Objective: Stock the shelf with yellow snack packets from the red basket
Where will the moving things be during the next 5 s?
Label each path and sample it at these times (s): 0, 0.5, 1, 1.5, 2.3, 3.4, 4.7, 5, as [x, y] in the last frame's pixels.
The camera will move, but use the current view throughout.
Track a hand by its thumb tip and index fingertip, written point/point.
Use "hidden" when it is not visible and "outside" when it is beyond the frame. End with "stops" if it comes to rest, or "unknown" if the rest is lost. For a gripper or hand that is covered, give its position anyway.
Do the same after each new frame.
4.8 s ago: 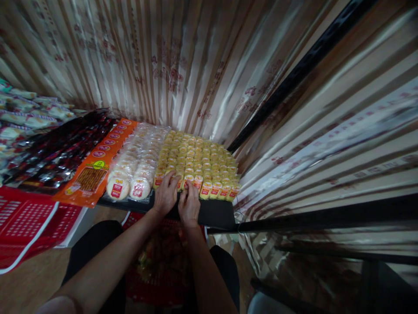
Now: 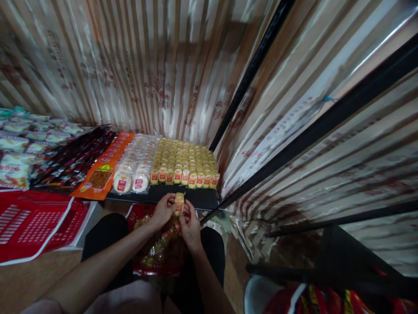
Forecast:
yellow snack packet with red label: [179, 203] [164, 188] [157, 180] [157, 183] [154, 178] stops
left hand: [177, 205]/[178, 199] [160, 189]/[160, 182] [153, 183]/[152, 175] [151, 186]/[153, 178] [148, 190]/[155, 183] [159, 256]/[159, 256] [153, 219]/[155, 206] [153, 214]/[156, 207]
right hand: [180, 213]/[184, 201] [165, 201]/[167, 186] [157, 195]/[159, 181] [158, 195]/[158, 180] [158, 198]/[157, 186] [155, 252]/[150, 251] [166, 219]/[168, 209] [167, 216]/[168, 205]

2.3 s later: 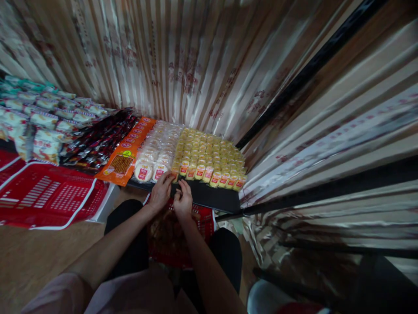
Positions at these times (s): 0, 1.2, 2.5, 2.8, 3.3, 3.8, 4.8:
yellow snack packet with red label: hidden hidden [181, 208] [183, 204] [180, 204] [184, 195] [185, 177]
left hand: [169, 184]/[176, 177] [172, 247]/[172, 247] [175, 218]/[176, 203] [177, 214]/[178, 205] [177, 209]/[179, 193] [179, 193]/[182, 183] [173, 189]/[180, 180]
right hand: [179, 194]/[178, 181] [169, 242]/[163, 240] [188, 219]/[189, 207] [190, 217]/[191, 205] [189, 218]/[186, 217] [184, 201]/[186, 191] [186, 181]/[186, 179]

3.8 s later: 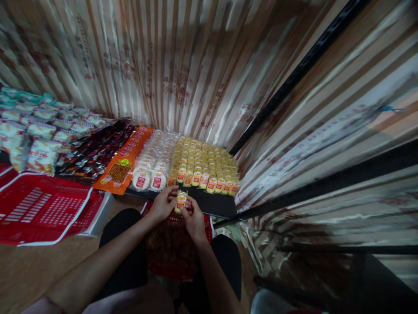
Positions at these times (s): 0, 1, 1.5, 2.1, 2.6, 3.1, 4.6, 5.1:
yellow snack packet with red label: [181, 201] [181, 182] stops
left hand: [177, 199]/[179, 189] [170, 196]/[178, 187] [173, 193]/[178, 185] [177, 194]/[179, 185] [174, 194]/[176, 185] [173, 194]/[177, 185] [156, 237]/[157, 238] unknown
right hand: [182, 207]/[184, 197] [183, 187]/[184, 185] [183, 189]/[181, 183] [181, 191]/[180, 181] stops

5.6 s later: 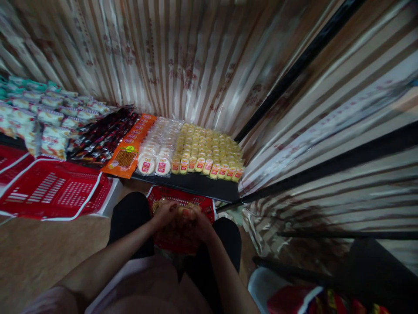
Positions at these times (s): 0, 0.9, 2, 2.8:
yellow snack packet with red label: [186, 213] [192, 198] [192, 170] [192, 169]
left hand: [175, 210]/[180, 206] [190, 205]/[187, 202] [186, 183]/[192, 174] [185, 183]/[191, 173]
right hand: [193, 205]/[188, 209] [193, 203]/[195, 199] [195, 172]/[196, 166] [195, 173]/[195, 171]

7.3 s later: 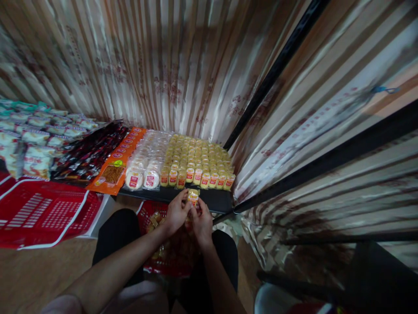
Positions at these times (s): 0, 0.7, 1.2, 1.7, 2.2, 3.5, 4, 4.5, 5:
yellow snack packet with red label: [193, 197] [191, 182] stops
left hand: [189, 203]/[188, 191] [182, 198]/[188, 188] [181, 196]/[186, 184] [182, 195]/[187, 184] [182, 196]/[188, 185] [165, 237]/[169, 234] [168, 234]/[169, 232] [170, 234]/[174, 231] [176, 225]/[176, 216]
right hand: [193, 205]/[195, 198] [192, 186]/[195, 183] [191, 186]/[190, 187] stops

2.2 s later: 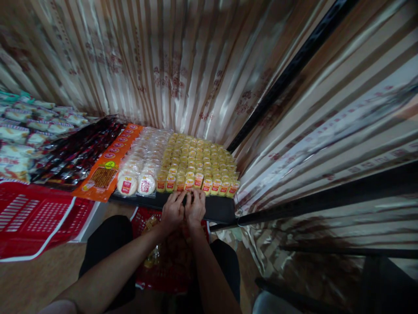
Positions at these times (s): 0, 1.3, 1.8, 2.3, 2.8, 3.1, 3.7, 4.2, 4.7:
yellow snack packet with red label: hidden hidden hidden hidden [174, 235] [186, 232] [201, 203] [199, 190] [199, 188]
left hand: [181, 204]/[187, 191] [162, 244]/[166, 241] [164, 241]/[166, 239] [166, 243]/[171, 240] [174, 236]/[173, 224] [181, 231]/[178, 227] [190, 217]/[195, 205] [190, 209]/[198, 195] [187, 208]/[197, 195]

